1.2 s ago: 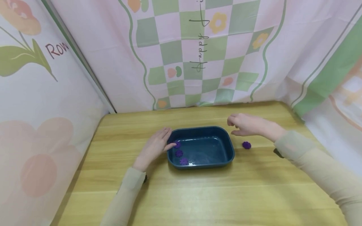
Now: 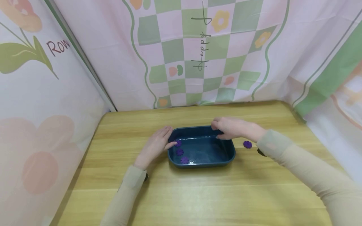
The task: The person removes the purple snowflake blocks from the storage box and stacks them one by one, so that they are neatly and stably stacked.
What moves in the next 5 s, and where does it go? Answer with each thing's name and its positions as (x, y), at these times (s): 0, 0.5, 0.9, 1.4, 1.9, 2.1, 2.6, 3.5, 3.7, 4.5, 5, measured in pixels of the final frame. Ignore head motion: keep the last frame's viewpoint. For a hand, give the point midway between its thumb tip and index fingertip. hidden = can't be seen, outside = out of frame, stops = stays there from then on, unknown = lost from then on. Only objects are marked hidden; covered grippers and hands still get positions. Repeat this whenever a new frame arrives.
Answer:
right hand: (223, 135) (218, 137) (214, 140) (209, 144) (204, 148) (203, 149) (198, 154) (193, 159) stops

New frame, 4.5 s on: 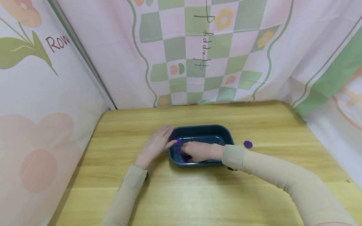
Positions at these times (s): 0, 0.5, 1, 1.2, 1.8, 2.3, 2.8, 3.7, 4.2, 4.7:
purple snowflake block: (185, 159) (185, 159) (185, 159) (185, 159) (185, 159) (187, 158) (189, 157) (192, 154) (196, 151) (204, 142)
right hand: (192, 159) (192, 159) (191, 160) (190, 160) (190, 160) (193, 159) (196, 158) (200, 156) (204, 152) (213, 144)

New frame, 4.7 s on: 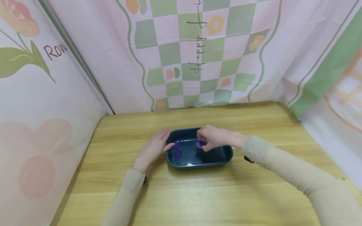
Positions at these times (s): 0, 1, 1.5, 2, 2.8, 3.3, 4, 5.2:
purple snowflake block: (200, 144) (219, 132) (230, 130) (239, 132) (244, 139) (245, 143) stops
right hand: (209, 145) (229, 133) (240, 131) (249, 133) (252, 141) (254, 144) (254, 146) (249, 135)

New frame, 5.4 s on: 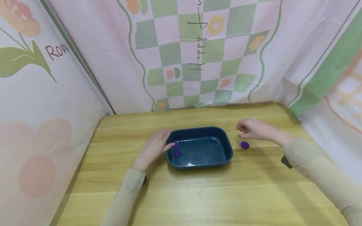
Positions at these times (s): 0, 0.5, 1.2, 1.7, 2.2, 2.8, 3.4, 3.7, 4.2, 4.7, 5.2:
right hand: (246, 134) (239, 130) (226, 128) (216, 131) (209, 133) (202, 138) (195, 145) (191, 147) (187, 151) stops

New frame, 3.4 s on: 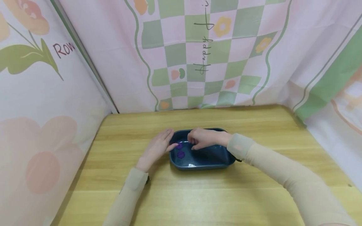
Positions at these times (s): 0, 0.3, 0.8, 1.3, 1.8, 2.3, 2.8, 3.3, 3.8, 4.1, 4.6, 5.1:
purple snowflake block: (181, 154) (181, 154) (181, 154) (181, 154) (181, 153) (183, 152) (183, 152) (184, 151) (186, 150) (188, 148) (196, 143) (207, 137)
right hand: (198, 146) (195, 148) (191, 152) (189, 153) (188, 154) (190, 155) (190, 154) (192, 154) (193, 153) (196, 150) (204, 144) (214, 139)

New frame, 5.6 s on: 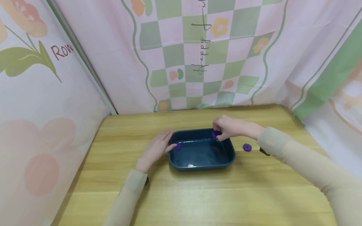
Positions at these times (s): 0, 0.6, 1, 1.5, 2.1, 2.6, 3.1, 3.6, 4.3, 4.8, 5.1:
purple snowflake block: (217, 133) (227, 130) (235, 131) (242, 139) (245, 144) (247, 146) stops
right hand: (224, 134) (237, 131) (245, 132) (252, 141) (254, 145) (255, 147) (256, 147) (255, 143) (240, 130) (225, 130) (217, 131)

